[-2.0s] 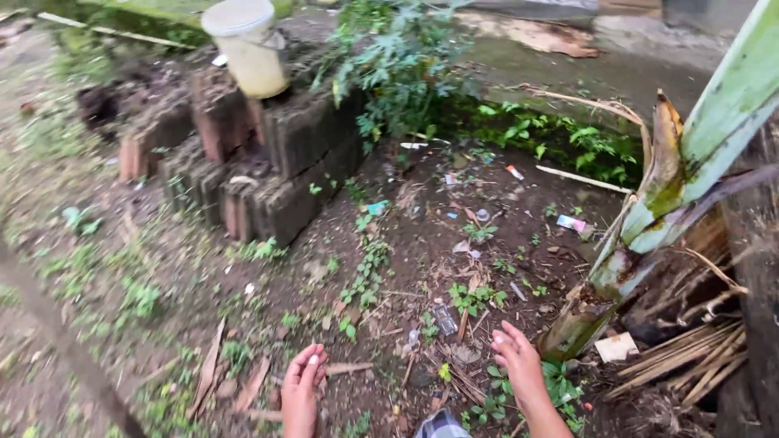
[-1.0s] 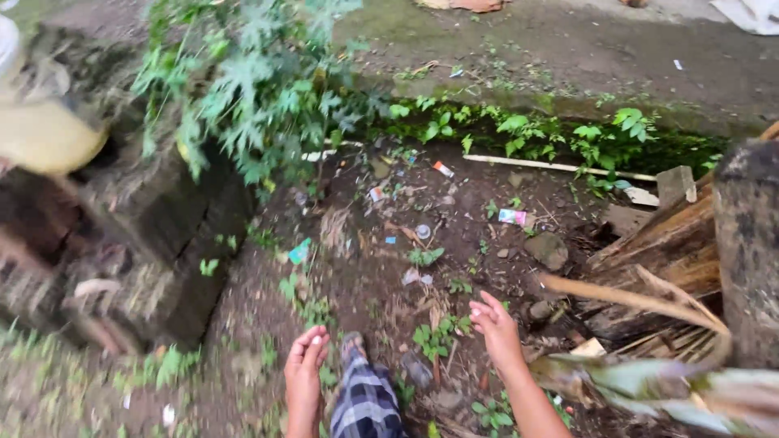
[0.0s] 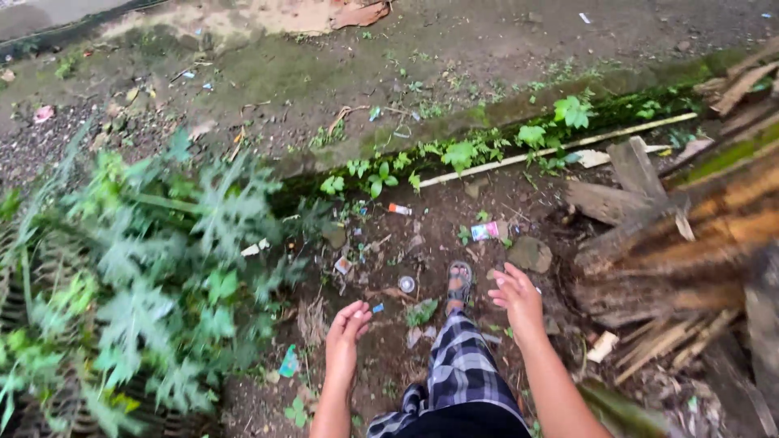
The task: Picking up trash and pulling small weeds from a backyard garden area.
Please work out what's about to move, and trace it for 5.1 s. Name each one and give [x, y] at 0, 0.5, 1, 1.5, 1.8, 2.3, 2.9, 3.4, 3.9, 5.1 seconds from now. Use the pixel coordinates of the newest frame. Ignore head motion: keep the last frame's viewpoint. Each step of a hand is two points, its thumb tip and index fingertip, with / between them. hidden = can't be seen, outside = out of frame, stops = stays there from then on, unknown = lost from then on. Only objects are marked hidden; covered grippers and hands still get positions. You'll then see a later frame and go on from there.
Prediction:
weed with lobed leaves: [459, 155] [459, 155] [459, 155] [447, 190] hidden hidden hidden hidden [429, 221] [429, 221]
small fern frond: hidden hidden [424, 163] [424, 163] [424, 163] [424, 163] [424, 163] [425, 180] hidden hidden
left hand: [357, 313]/[361, 303] [405, 178]/[405, 178] [393, 171]/[393, 172] [426, 177]/[427, 180] [443, 171]/[448, 174] [450, 176]/[454, 177] [437, 178]/[441, 180] [421, 165]/[411, 169] [419, 159]/[422, 161] [397, 174]/[400, 174]
right hand: [502, 281]/[506, 265] [481, 166]/[480, 162] [442, 154]/[444, 146] [444, 169]/[445, 170] [445, 168]/[443, 169] [453, 175]/[450, 176] [442, 181]/[440, 183] [426, 147]/[428, 150] [421, 151]/[420, 154] [405, 164]/[402, 167]

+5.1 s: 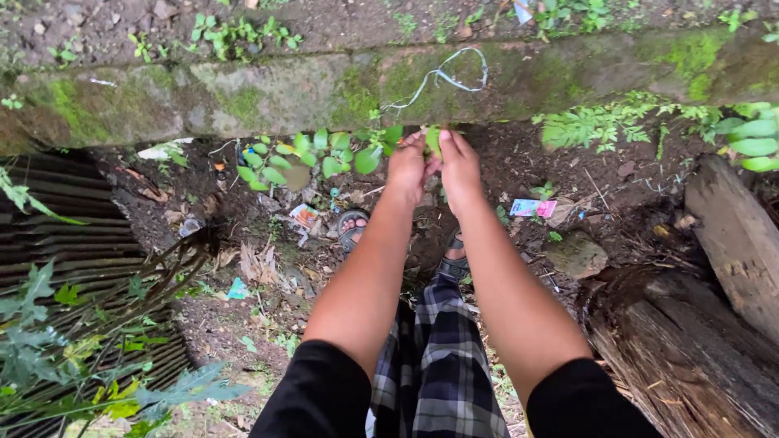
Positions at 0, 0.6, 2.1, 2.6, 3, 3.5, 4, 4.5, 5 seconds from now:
weed with broad pointed leaves: [377, 148] [377, 148] [402, 198] hidden hidden hidden hidden hidden hidden
weed with rounded leaves: [326, 151] [326, 151] [326, 151] [326, 151] [339, 159] [355, 197] [374, 225] hidden hidden
small sprig with paired leaves: [264, 164] [264, 164] [264, 164] [264, 164] [264, 164] [264, 164] [264, 164] [281, 167] [311, 187]
left hand: [422, 137]/[429, 132] [427, 181]/[433, 181] [413, 218]/[419, 215] [351, 204]/[361, 203] [328, 151]/[338, 145] [352, 189]/[362, 182] [343, 210]/[343, 202] [271, 164]/[277, 164] [311, 197]/[315, 189]
right hand: [446, 135]/[437, 128] [427, 162]/[423, 162] [407, 196]/[409, 200] [451, 211]/[468, 201] [358, 154]/[351, 149] [342, 161]/[337, 162] [388, 195]/[389, 185] [282, 145]/[281, 137] [307, 169]/[304, 169]

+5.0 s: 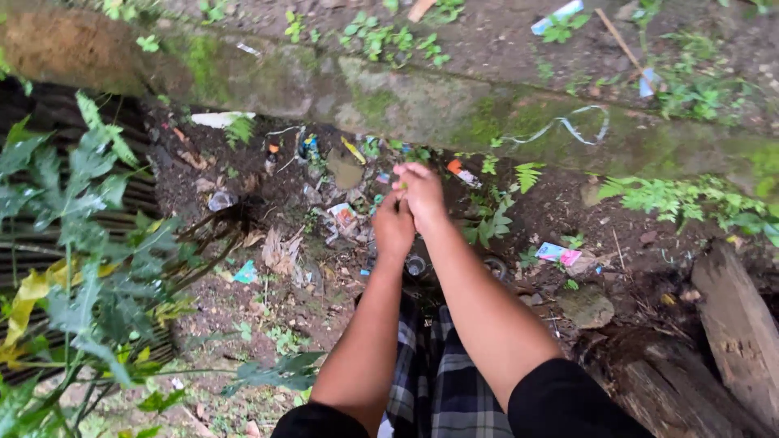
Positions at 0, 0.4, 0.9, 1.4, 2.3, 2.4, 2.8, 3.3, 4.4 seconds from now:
left hand: [404, 199]/[405, 192] [456, 203]/[453, 200] [489, 165]/[487, 172] [503, 204]/[501, 203] [549, 135]/[478, 75] [549, 136]/[475, 76] [550, 158]/[480, 81] stops
right hand: [400, 172]/[396, 170] [479, 200]/[484, 186] [495, 141]/[480, 151] [503, 183]/[496, 184] [595, 207]/[630, 176] [563, 153]/[574, 119] [553, 36]/[561, 28] [589, 84]/[588, 87] [695, 109]/[696, 91]

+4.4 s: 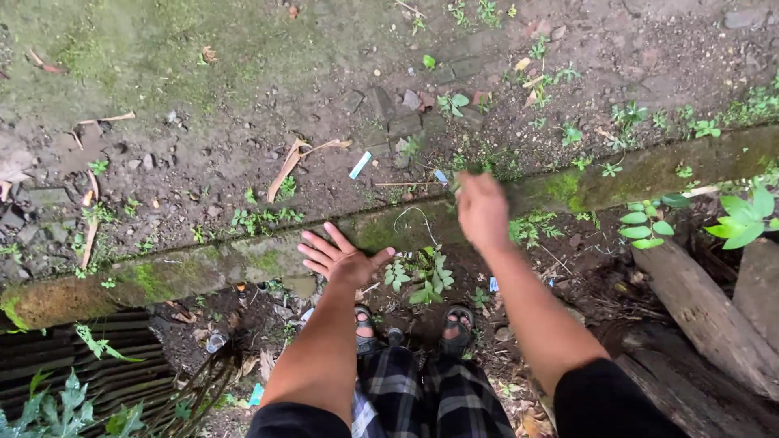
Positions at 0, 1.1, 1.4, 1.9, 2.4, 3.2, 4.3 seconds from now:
small blue wrapper: [441, 176] [441, 176] [441, 176] [455, 177] [470, 177] [429, 211] [429, 211]
right hand: [464, 189]/[457, 178] [571, 171]/[570, 173] [554, 171]/[551, 171] [435, 176]/[437, 166] [475, 170]/[471, 173] [456, 106]/[455, 97] [301, 187]/[298, 184]

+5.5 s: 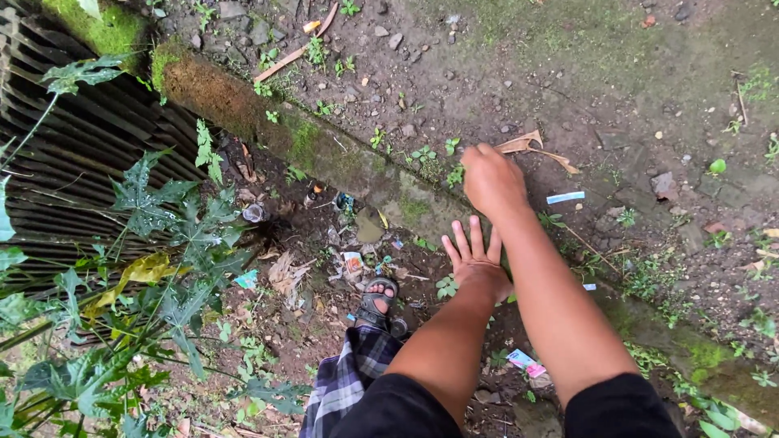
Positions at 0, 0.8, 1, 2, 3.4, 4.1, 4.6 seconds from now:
clump of tiny-leaved weeds: [453, 173] [435, 167] [448, 176] hidden hidden hidden hidden
bushy fern: [633, 360] [633, 360] [633, 360] [633, 360] [633, 360] [633, 360] [613, 360]
left hand: [525, 286]/[495, 226] [510, 278]/[496, 230] [509, 275]/[491, 226] [506, 269]/[490, 224] [512, 325]/[513, 293] [661, 380]/[685, 377] [649, 371]/[676, 362]
right hand: [475, 172]/[470, 165] [439, 164]/[463, 175] [454, 181]/[463, 187] [427, 164]/[427, 160] [551, 304]/[538, 302] [615, 346]/[638, 350] [608, 348]/[609, 344]

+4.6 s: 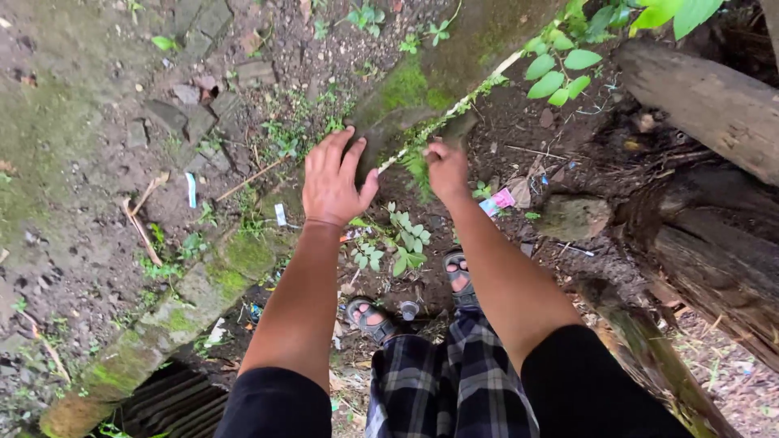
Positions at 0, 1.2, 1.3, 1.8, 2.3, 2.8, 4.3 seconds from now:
bushy fern: [419, 164] [419, 173] [420, 175] [448, 239] hidden hidden hidden
sprig with large oval leaves: [560, 69] [560, 69] [560, 69] [560, 69] [544, 53] [548, 89] hidden
right hand: [428, 150]/[426, 146] [426, 148]/[425, 150] [426, 145]/[426, 149] [442, 206]/[438, 200] [529, 62]/[569, 15] [509, 102]/[510, 115] [405, 78]/[402, 74]

